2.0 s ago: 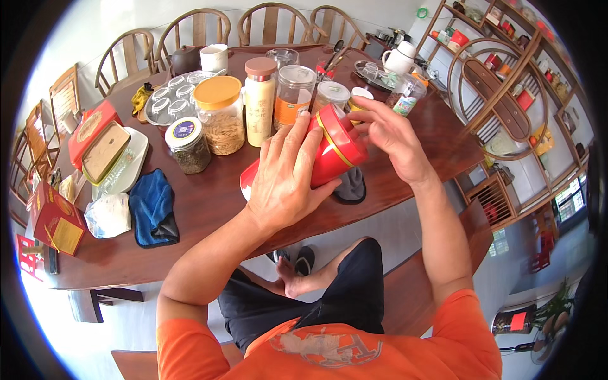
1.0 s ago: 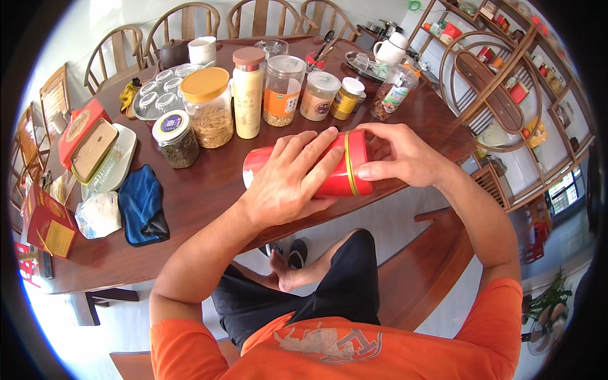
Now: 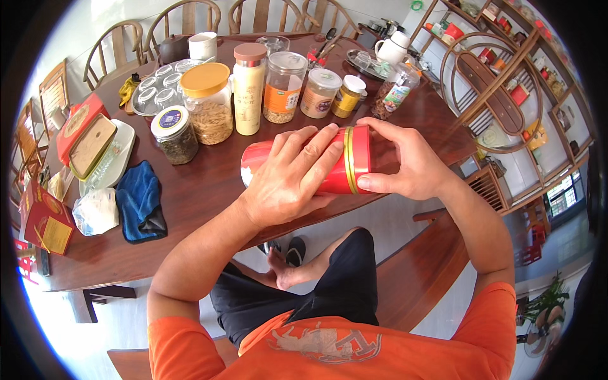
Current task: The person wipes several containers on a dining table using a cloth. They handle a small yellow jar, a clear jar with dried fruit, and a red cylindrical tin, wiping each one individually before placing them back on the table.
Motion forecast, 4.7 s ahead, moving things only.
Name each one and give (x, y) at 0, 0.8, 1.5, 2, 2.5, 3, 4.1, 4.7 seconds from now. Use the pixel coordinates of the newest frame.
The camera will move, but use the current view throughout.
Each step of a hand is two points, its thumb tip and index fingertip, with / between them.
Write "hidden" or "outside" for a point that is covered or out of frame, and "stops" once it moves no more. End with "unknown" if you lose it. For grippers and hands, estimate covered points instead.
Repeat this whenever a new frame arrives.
red cylindrical tin: (308, 165) (305, 159) (316, 174) (313, 167) (325, 158) (327, 178) (316, 167) (315, 166)
red round tin lid: (362, 160) (355, 142) (343, 149) (382, 102) (375, 141) (419, 162) (340, 135) (337, 137)
left hand: (325, 193)/(342, 140) (326, 180)/(318, 112) (339, 195)/(319, 124) (337, 197)/(320, 117) (331, 208)/(306, 113) (326, 207)/(301, 117) (340, 191)/(310, 113) (339, 190)/(308, 113)
right hand: (362, 183)/(357, 128) (333, 160)/(345, 102) (339, 179)/(322, 110) (374, 126)/(370, 72) (361, 158)/(372, 113) (394, 215)/(419, 113) (342, 171)/(321, 93) (344, 171)/(312, 97)

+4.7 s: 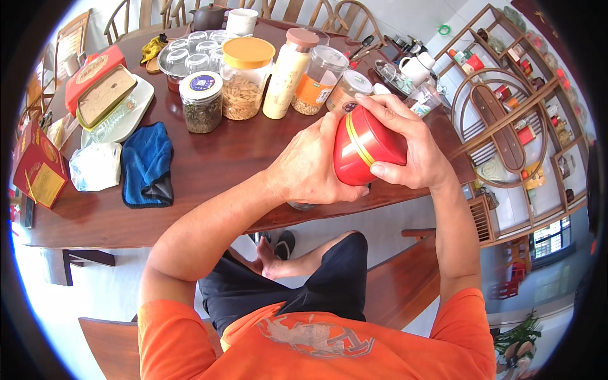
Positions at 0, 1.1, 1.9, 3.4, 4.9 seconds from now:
red cylindrical tin: (348, 161) (327, 154) (445, 153) (436, 105) (436, 105)
red round tin lid: (378, 139) (358, 108) (473, 137) (446, 94) (446, 94)
grey cloth with pink underside: (302, 205) (302, 205) (302, 205) (302, 205) (339, 154)
left hand: (359, 189)/(342, 111) (352, 164)/(327, 80) (319, 193)/(329, 150) (304, 199)/(306, 163) (220, 206)/(208, 186)
right hand: (372, 172)/(358, 97) (341, 190)/(374, 116) (428, 158)/(447, 151) (411, 123)/(418, 122) (324, 163)/(332, 132)

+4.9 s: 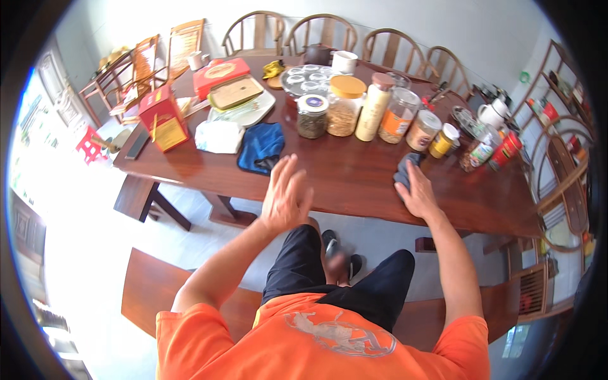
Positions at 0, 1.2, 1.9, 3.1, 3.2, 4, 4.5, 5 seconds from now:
grey cloth with pink underside: (406, 171) (309, 167) (401, 208) (446, 198) stops
clear dried fruit jar with green label: (480, 152) (480, 152) (480, 152) (495, 163) (504, 170) (510, 149) (509, 142) (516, 137)
left hand: (309, 192)/(304, 172) (220, 304)/(194, 312) (211, 289)/(192, 299) (406, 184)/(402, 165) (402, 185)/(398, 168) (400, 192)/(401, 174) stops
right hand: (398, 185)/(408, 160) (311, 197)/(294, 179) (399, 190)/(394, 195) (477, 171)/(485, 174) (487, 175)/(495, 182) (496, 157)/(505, 159) (494, 158)/(504, 157) (483, 163)/(489, 157)

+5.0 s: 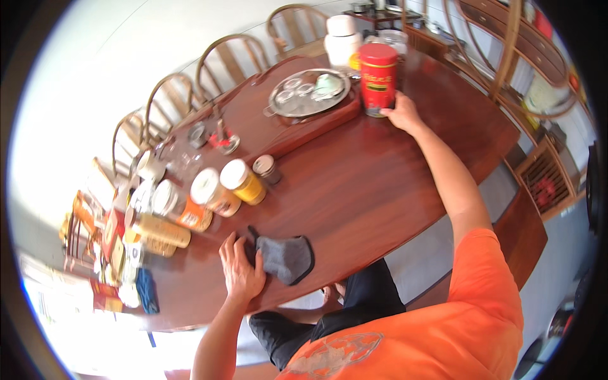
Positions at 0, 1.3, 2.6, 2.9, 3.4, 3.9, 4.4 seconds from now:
small yellow jar with white lid: (243, 182) (252, 195) (439, 123) (440, 121) (414, 99) (435, 78) (411, 55)
short beige jar with white lid: (216, 193) (227, 187) (425, 101) (425, 102) (406, 77) (408, 83) (408, 83)
left hand: (258, 253)/(244, 238) (273, 238)/(256, 229) (256, 250)/(245, 240) (256, 252)/(245, 240) (253, 255)/(243, 243) (254, 260)/(242, 245) (256, 263)/(244, 248)
right hand: (381, 110)/(385, 93) (229, 200)/(209, 164) (424, 107)/(444, 80) (430, 133)/(439, 108) (409, 112)/(411, 92) (425, 83)/(439, 79) (409, 78)/(408, 69)

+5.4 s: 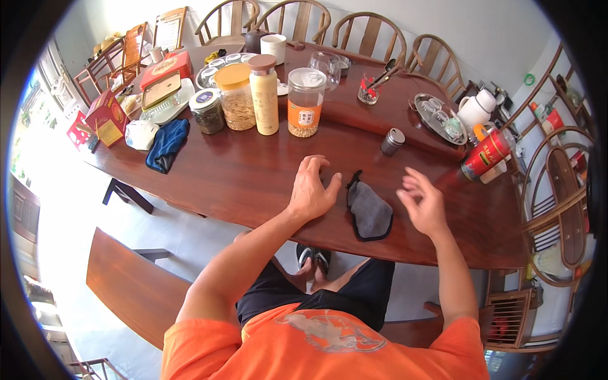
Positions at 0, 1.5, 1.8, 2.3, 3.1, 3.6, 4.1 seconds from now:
clear jar with orange label: (305, 103) (501, 196) (505, 195) (503, 169) (509, 169) stops
tall cream bottle with pink-brown cap: (265, 95) (249, 98) (298, 116) (446, 169) (479, 190) (505, 181) (493, 173)
left hand: (337, 177)/(326, 165) (266, 120)/(239, 116) (309, 140)/(286, 117) (414, 202)/(413, 187) (431, 226)/(437, 191) (425, 209)/(430, 193) (432, 212)/(434, 200)
right hand: (399, 193)/(407, 168) (503, 187)/(517, 190) (506, 182)/(521, 194) (501, 156)/(517, 168) (432, 223)/(444, 193) (484, 185)/(497, 184) (481, 177)/(491, 173)

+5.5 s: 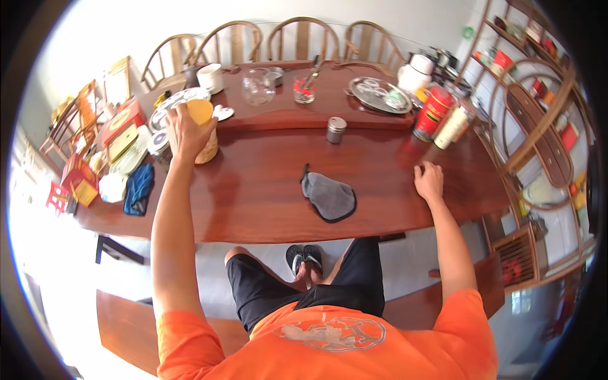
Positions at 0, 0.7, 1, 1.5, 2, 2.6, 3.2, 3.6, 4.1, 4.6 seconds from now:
grey cloth with pink underside: (329, 196) (329, 196) (329, 196) (329, 196) (329, 196) (329, 196) (345, 181) (346, 179) (347, 183) (347, 186)
wide clear jar with yellow lid: (200, 131) (430, 167) (477, 162) (469, 139) stops
glass tea jar with white and blue lid: (161, 146) (161, 146) (161, 146) (161, 146) (161, 146) (161, 146) (198, 146) (270, 135) (389, 172) (466, 173)
left hand: (214, 119)/(182, 105) (392, 196)/(384, 135) (332, 214)/(326, 179) (337, 215)/(326, 183) (330, 195)/(312, 164) (190, 137)/(148, 131) (197, 134)/(176, 136) (264, 124)/(236, 111) (393, 195)/(366, 133) (348, 205)/(347, 173)
right hand: (415, 167)/(423, 162) (396, 182)/(428, 160) (456, 162)/(477, 167) (452, 137)/(471, 149) (441, 158)/(455, 153) (368, 202)/(378, 165) (362, 168)/(357, 170) (357, 157)/(360, 157) (364, 206)/(384, 158) (448, 179)/(470, 172)

